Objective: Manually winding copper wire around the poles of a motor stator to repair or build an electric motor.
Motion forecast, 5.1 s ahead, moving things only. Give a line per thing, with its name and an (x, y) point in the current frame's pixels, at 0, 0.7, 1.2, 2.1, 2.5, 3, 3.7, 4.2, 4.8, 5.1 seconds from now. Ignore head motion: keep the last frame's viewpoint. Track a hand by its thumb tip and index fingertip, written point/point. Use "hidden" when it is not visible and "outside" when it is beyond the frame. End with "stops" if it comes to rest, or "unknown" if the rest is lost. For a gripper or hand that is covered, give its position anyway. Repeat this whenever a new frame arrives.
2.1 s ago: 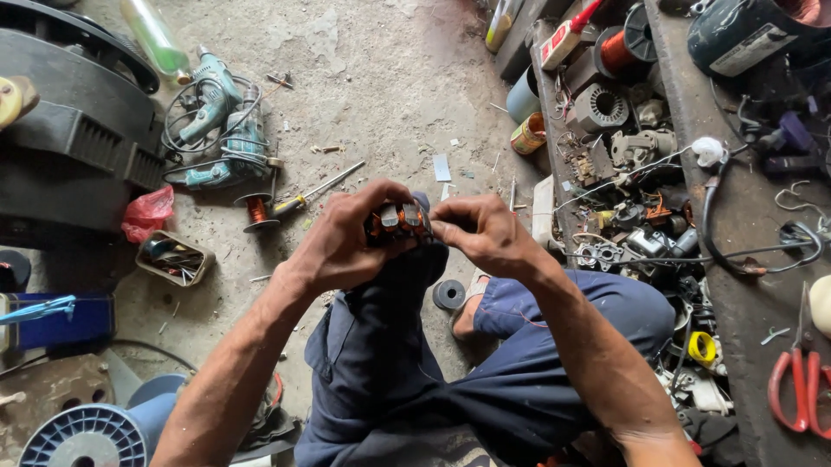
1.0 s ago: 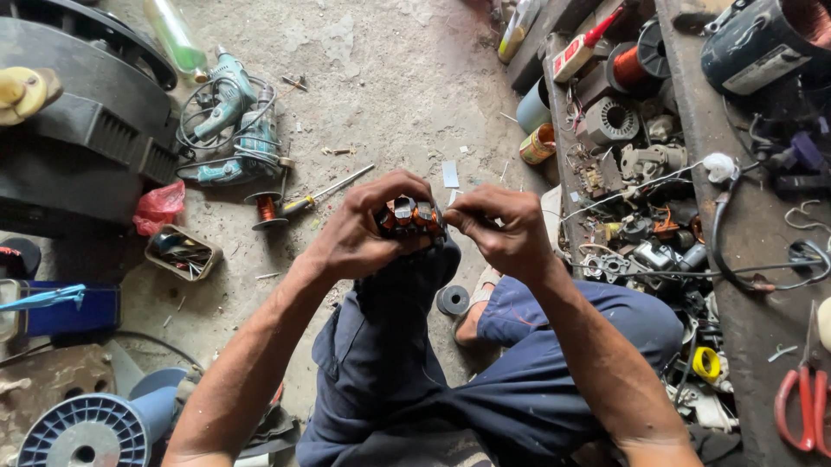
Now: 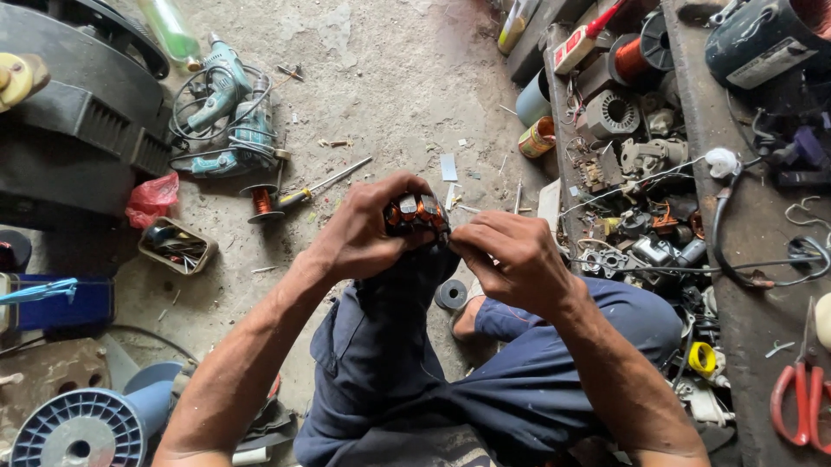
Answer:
strand of copper wire: (451, 237) (447, 216) (450, 230) (445, 214) (451, 232) (453, 234) (446, 218) (455, 245) (448, 215) (450, 229)
right hand: (456, 239)/(451, 238) (450, 212)/(456, 214) (450, 242)/(438, 237) (447, 211)/(450, 217) (452, 240)/(441, 240) (460, 225)/(457, 227) (448, 223)/(444, 225) (464, 246)/(453, 249) (447, 218)/(451, 224) (449, 231)/(442, 233)

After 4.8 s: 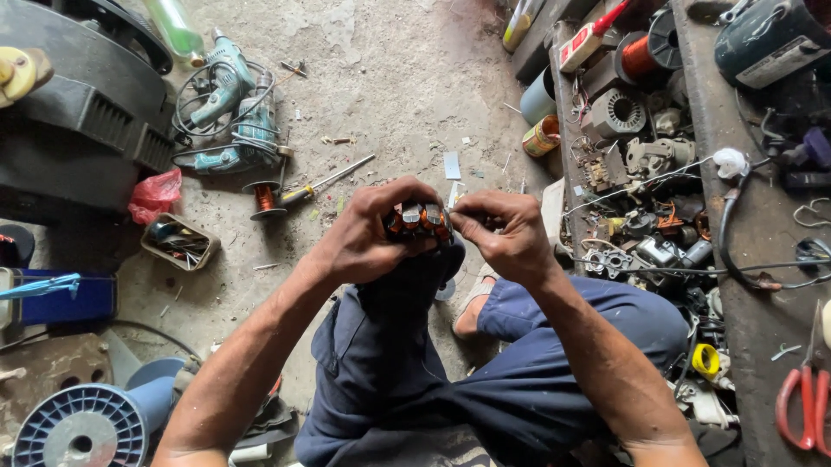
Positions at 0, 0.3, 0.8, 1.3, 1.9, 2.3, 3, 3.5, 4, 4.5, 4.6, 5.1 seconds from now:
motor stator with copper coils: (417, 223) (417, 224) (422, 226) (417, 224) (425, 228) (419, 226) (398, 197) (198, 70) (280, 123) (365, 177) (387, 193) (403, 211)
strand of copper wire: (451, 213) (452, 227) (458, 240) (450, 218) (462, 248) (452, 218) (458, 235) (485, 202) (574, 339) (495, 224) (477, 230) (445, 234)
small dark wire spool: (444, 288) (444, 288) (444, 288) (444, 288) (444, 288) hidden hidden (462, 289) (456, 298) (447, 314) stops
left hand: (432, 242)/(444, 207) (433, 245)/(442, 209) (434, 241)/(446, 207) (431, 244)/(445, 206) (438, 247)/(448, 211) (432, 246)/(449, 207) (428, 212)/(412, 173) (216, 47)/(166, 22) (69, 87)/(93, 71) (400, 194)/(375, 144) (416, 211)/(401, 162) (429, 225)/(424, 187)
right hand: (449, 216)/(454, 222) (451, 229)/(444, 231) (464, 238)/(456, 238) (450, 222)/(449, 224) (468, 251)/(461, 251) (456, 221)/(454, 218) (482, 255)/(463, 245) (657, 309)/(642, 283) (821, 390)/(762, 331) (542, 248)/(566, 199) (474, 238)/(493, 201) (443, 245)/(439, 236)

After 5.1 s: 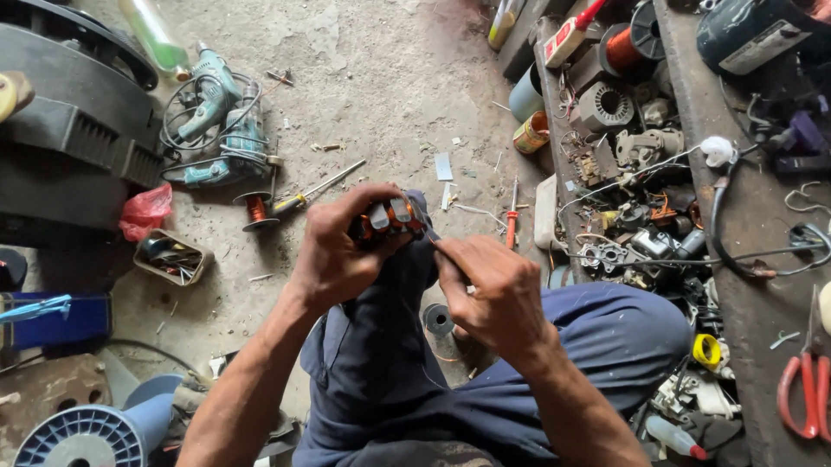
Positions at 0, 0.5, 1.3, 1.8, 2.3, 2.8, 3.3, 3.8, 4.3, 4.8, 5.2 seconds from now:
motor stator with copper coils: (390, 222) (399, 221) (396, 220) (398, 217) (398, 222) (397, 219) (403, 223) stops
strand of copper wire: (434, 243) (433, 212) (431, 224) (440, 236) (432, 216) (434, 247) (438, 215) (446, 366) (472, 445) (475, 430) (480, 439)
left hand: (417, 235)/(409, 197) (418, 245)/(422, 206) (416, 244)/(420, 208) (419, 242)/(422, 205) (416, 244)/(421, 206) (418, 243)/(422, 203) (423, 247)/(429, 209) stops
right hand: (432, 254)/(427, 245) (434, 210)/(434, 210) (428, 223)/(417, 217) (447, 235)/(438, 237) (435, 217)/(431, 216) (442, 254)/(428, 252) (441, 212)/(439, 214) (445, 255)/(428, 253) (442, 221)/(444, 222) (442, 222)/(438, 223) (447, 257)/(430, 252)

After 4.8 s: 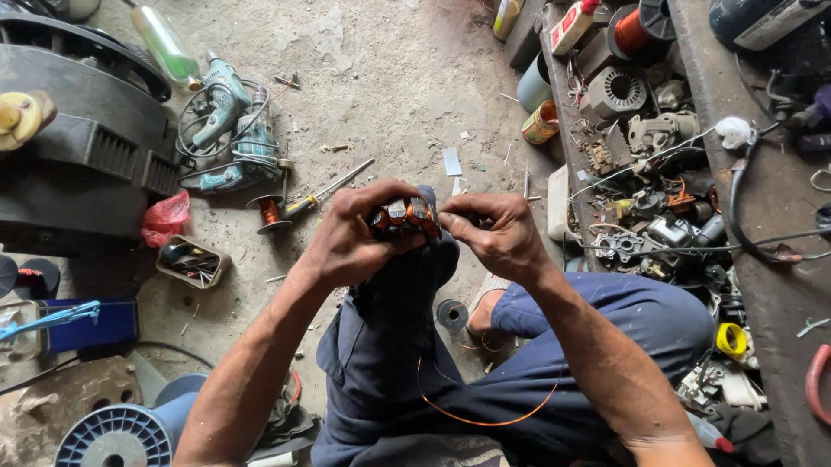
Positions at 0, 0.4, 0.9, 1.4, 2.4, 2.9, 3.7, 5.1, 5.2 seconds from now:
strand of copper wire: (483, 423) (487, 432) (480, 417) (489, 449) (479, 412) (488, 436) (483, 400) (491, 430) (491, 433)
right hand: (442, 214)/(438, 215) (448, 250)/(431, 245) (446, 211)/(447, 216) (445, 242)/(431, 240) (435, 214)/(437, 218) (448, 241)/(429, 240) (448, 232)/(438, 233) (452, 245)/(431, 242) (457, 251)/(433, 251)

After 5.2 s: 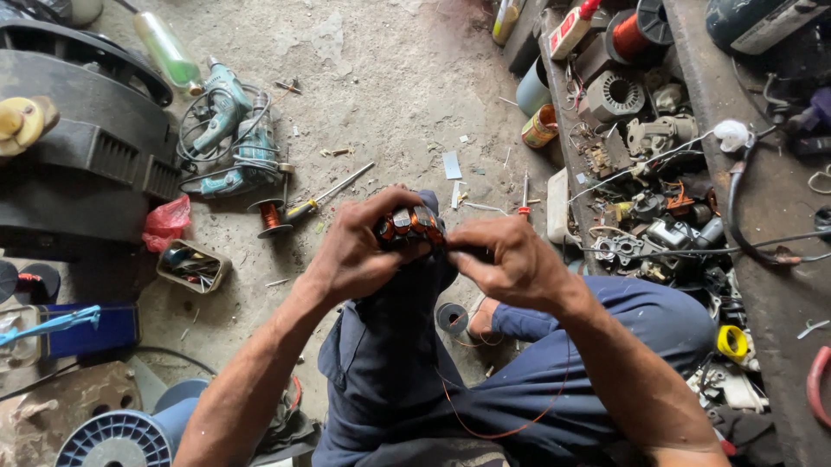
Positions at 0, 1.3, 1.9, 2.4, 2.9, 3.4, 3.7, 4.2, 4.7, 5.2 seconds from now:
motor stator with copper coils: (410, 228) (410, 238) (389, 247) (405, 277) (402, 285) (396, 237) (399, 234) (393, 239) stops
strand of copper wire: (493, 436) (437, 350) (435, 359) (432, 360) (435, 361) (459, 358) (465, 360) (451, 362) (440, 361) (432, 358)
left hand: (427, 249)/(431, 212) (425, 255)/(417, 213) (414, 264)/(409, 233) (410, 295)/(422, 283) (399, 285)/(417, 279) (423, 252)/(406, 214) (424, 256)/(413, 216) (425, 262)/(409, 220) (426, 259)/(406, 224) (423, 263)/(406, 231)
right hand: (460, 254)/(436, 254) (437, 241)/(437, 240) (421, 233)/(424, 233) (429, 257)/(430, 261) (432, 261)/(426, 263) (434, 266)/(434, 266) (440, 250)/(435, 252) (435, 237)/(427, 233) (424, 228)/(422, 232) (426, 230)/(429, 237)

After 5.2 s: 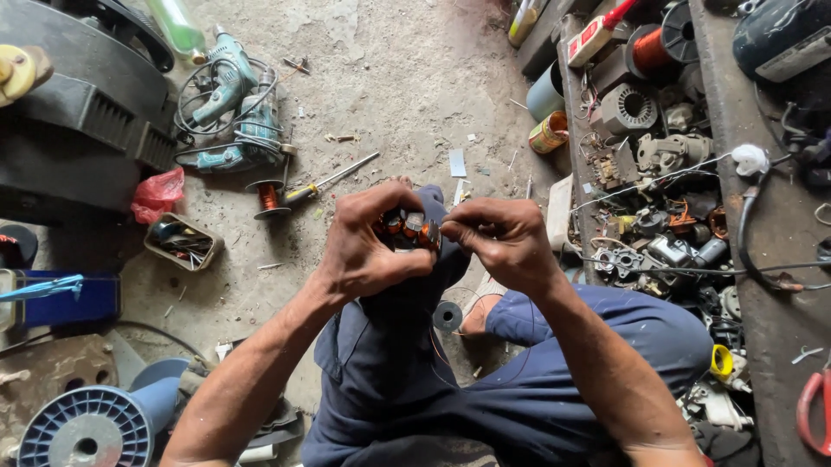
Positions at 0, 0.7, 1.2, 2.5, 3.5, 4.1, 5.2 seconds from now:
motor stator with copper coils: (406, 231) (417, 229) (420, 214) (421, 211) (421, 218) (420, 227) (424, 228)
strand of copper wire: (441, 350) (442, 355) (458, 377) (482, 351) (483, 345) (477, 340) (480, 347)
left hand: (440, 254)/(425, 221) (437, 249)/(445, 212) (435, 237)/(445, 196) (439, 231)/(435, 193) (450, 241)/(432, 201) (448, 247)/(436, 210) (440, 241)/(447, 201)
right hand: (444, 221)/(447, 229) (448, 220)/(448, 221) (450, 212)/(446, 216) (461, 235)/(454, 235) (459, 216)/(452, 216) (449, 211)/(449, 214) (466, 253)/(452, 254)

